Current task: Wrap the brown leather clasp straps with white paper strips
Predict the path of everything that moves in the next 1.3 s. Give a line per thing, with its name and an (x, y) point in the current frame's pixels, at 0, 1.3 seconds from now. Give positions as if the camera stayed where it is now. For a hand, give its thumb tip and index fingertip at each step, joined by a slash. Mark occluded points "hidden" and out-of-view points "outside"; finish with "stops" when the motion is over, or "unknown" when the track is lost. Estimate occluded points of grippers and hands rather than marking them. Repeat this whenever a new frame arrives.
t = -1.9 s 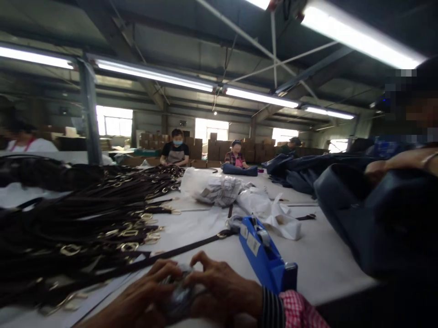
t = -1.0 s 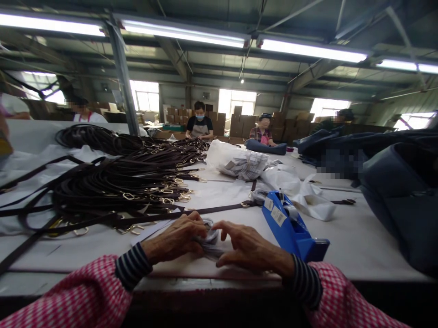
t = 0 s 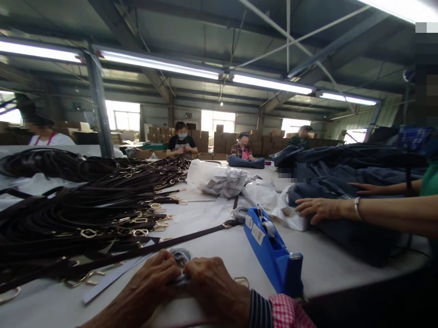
coiled brown strap in white wrapping: (180, 268) (159, 244)
left hand: (173, 285)/(181, 279) (158, 231)/(164, 231)
right hand: (186, 286)/(188, 280) (241, 324)/outside

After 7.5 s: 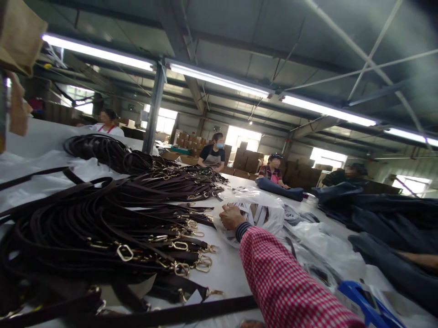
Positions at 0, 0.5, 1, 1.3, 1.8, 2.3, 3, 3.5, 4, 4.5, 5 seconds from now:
coiled brown strap in white wrapping: hidden hidden hidden outside (224, 307) outside outside outside outside outside outside
small bunch of paper strips: hidden hidden hidden (308, 291) outside hidden hidden hidden hidden hidden hidden
white paper wrapping strip: hidden hidden hidden hidden hidden hidden hidden hidden outside (330, 327) (329, 317)
right hand: (221, 223)/(222, 217) (224, 219)/(225, 218) (232, 226)/(231, 228) (268, 272)/(258, 276) outside outside outside outside outside (314, 303)/outside (329, 317)/outside

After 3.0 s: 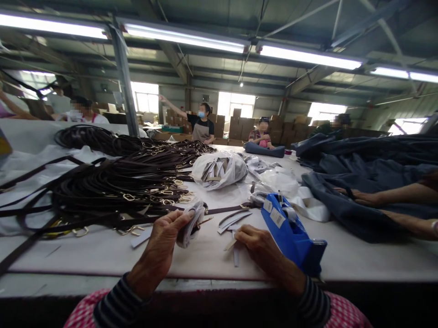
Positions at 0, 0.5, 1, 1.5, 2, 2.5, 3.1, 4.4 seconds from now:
coiled brown strap in white wrapping: (192, 223) (199, 226) (203, 226) (203, 224) (198, 220) (200, 223) (208, 230) (194, 238)
white paper wrapping strip: hidden hidden (245, 213) (244, 210) (243, 205) (225, 249) (213, 237) hidden
left hand: (196, 211)/(195, 220) (201, 213)/(203, 220) (206, 212)/(209, 221) (207, 211)/(208, 220) (201, 208)/(203, 216) (201, 209)/(204, 214) (211, 231)/(206, 236) (196, 236)/(196, 235)
right hand: (245, 237)/(238, 246) (237, 233)/(238, 237) (242, 209)/(245, 217) (238, 201)/(251, 213) (242, 204)/(238, 211) (227, 253)/(217, 261) (223, 246)/(210, 249) (202, 245)/(207, 241)

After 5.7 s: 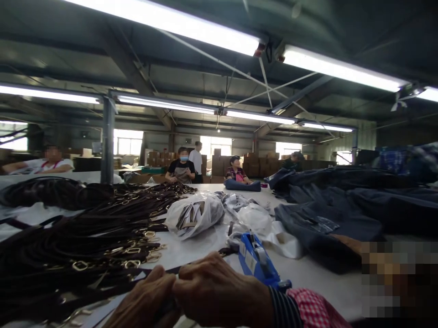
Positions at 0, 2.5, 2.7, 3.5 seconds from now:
right hand: (184, 301)/(186, 298) (288, 287)/(295, 301) (290, 308)/outside (210, 266)/(216, 285)

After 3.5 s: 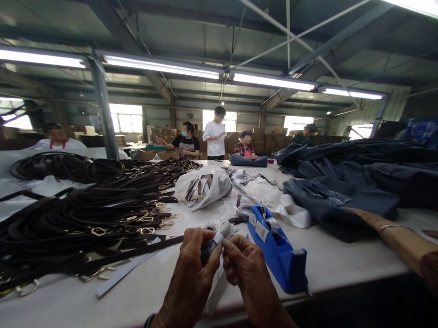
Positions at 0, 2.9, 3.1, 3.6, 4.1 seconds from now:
paper strip with tan back: (216, 293) hidden hidden hidden (217, 234)
curved paper strip: hidden (169, 256) (167, 280) (213, 239) (217, 226)
left hand: (218, 244)/(215, 243) (178, 221)/(179, 219) (172, 264)/(176, 256) (192, 235)/(195, 233) (205, 228)/(206, 225)

